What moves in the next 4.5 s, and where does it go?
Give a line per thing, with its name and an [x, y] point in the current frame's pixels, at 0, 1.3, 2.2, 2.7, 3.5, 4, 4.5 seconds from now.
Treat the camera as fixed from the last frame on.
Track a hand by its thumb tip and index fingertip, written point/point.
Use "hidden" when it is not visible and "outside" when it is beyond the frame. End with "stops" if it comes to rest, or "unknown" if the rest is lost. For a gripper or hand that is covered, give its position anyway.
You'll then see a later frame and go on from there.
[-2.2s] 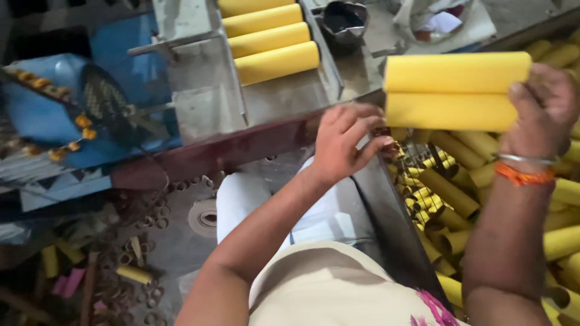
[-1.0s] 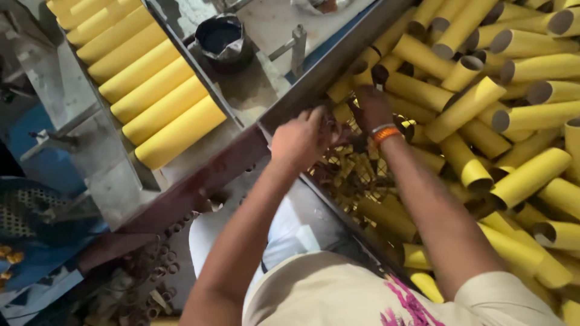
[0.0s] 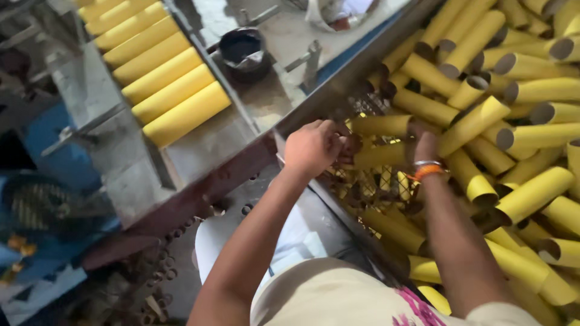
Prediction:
pair of yellow cardboard tubes: [382, 140] [180, 117] [164, 103] stops
pair of yellow cardboard tubes: hidden hidden hidden hidden [362, 176] [268, 83] [197, 123]
left hand: [342, 141]/[333, 134] [225, 140]/[161, 90] [330, 159]/[325, 132] [332, 153]/[321, 138] [325, 153]/[316, 141] [286, 153]/[232, 87] [230, 148]/[187, 99]
right hand: [405, 132]/[406, 123] [216, 70]/[200, 56] [365, 170]/[368, 155] [352, 167]/[341, 159] [373, 180]/[371, 171] [324, 50]/[339, 23] [278, 83]/[278, 78]

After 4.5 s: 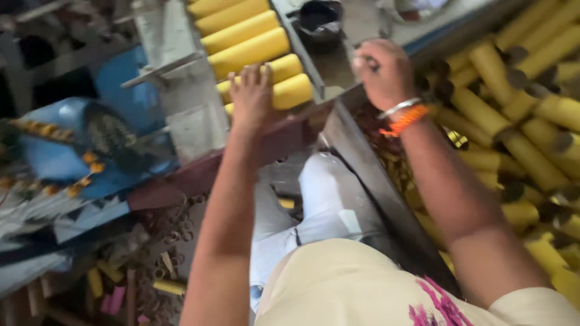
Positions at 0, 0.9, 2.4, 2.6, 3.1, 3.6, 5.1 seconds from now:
pair of yellow cardboard tubes: [267, 86] [233, 37] stops
pair of yellow cardboard tubes: hidden [445, 162] [253, 84] [257, 88] [236, 50] stops
pair of yellow cardboard tubes: hidden hidden hidden hidden hidden [412, 201] [324, 68]
left hand: [290, 117]/[264, 61] [402, 143]/[400, 119] [304, 107]/[272, 45] [285, 116]/[266, 59] [371, 128]/[366, 82] [394, 139]/[394, 114] [239, 102]/[220, 83]
right hand: [359, 59]/[360, 53] [460, 161]/[474, 152] [290, 51]/[290, 39] [305, 63]/[312, 57] [447, 174]/[454, 168] [428, 199]/[436, 177] [372, 48]/[382, 24]

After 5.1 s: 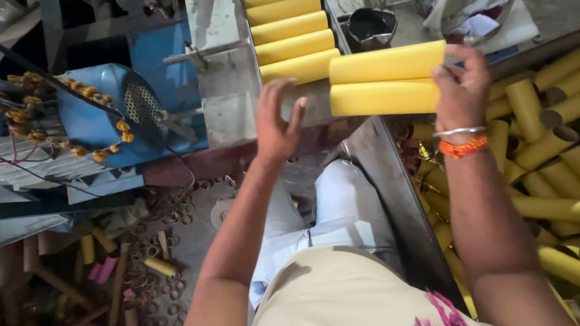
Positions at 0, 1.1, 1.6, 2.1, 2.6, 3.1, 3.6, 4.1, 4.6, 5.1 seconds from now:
pair of yellow cardboard tubes: [385, 80] [289, 49] stops
pair of yellow cardboard tubes: hidden [431, 196] [442, 197] [463, 150] [396, 78] [324, 76] [301, 81] [284, 59] stops
pair of yellow cardboard tubes: hidden hidden hidden hidden hidden hidden hidden hidden [436, 141] [456, 148]
left hand: [304, 98]/[292, 78] [425, 167]/[434, 121] [427, 165]/[430, 134] [419, 160]/[424, 124] [322, 111]/[320, 104] [314, 111]/[284, 55] [303, 124]/[293, 60] [425, 142]/[431, 109] [421, 125]/[415, 109] [418, 123]/[413, 112]
right hand: [435, 68]/[449, 47] [431, 203]/[435, 204] [446, 219]/[483, 204] [505, 161]/[518, 147] [450, 69]/[452, 57] [360, 56]/[359, 37] [430, 105]/[433, 99] [405, 161]/[417, 141] [389, 159]/[393, 134] [429, 153]/[431, 137]

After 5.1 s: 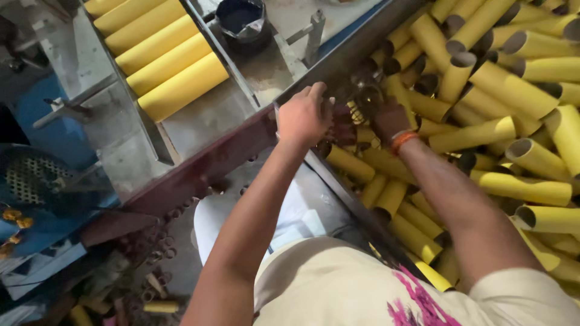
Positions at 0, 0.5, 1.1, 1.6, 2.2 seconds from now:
pair of yellow cardboard tubes: [391, 100] [347, 48] [169, 93] [160, 107] [196, 82]
left hand: [332, 99]/[324, 88] [271, 98]/[256, 70] [224, 114]/[166, 51] [245, 108]/[210, 61] [345, 118]/[343, 90]
right hand: [371, 111]/[367, 94] [414, 36]/[421, 9] [192, 67]/[191, 50] [364, 75]/[369, 70] [340, 136]/[348, 108]

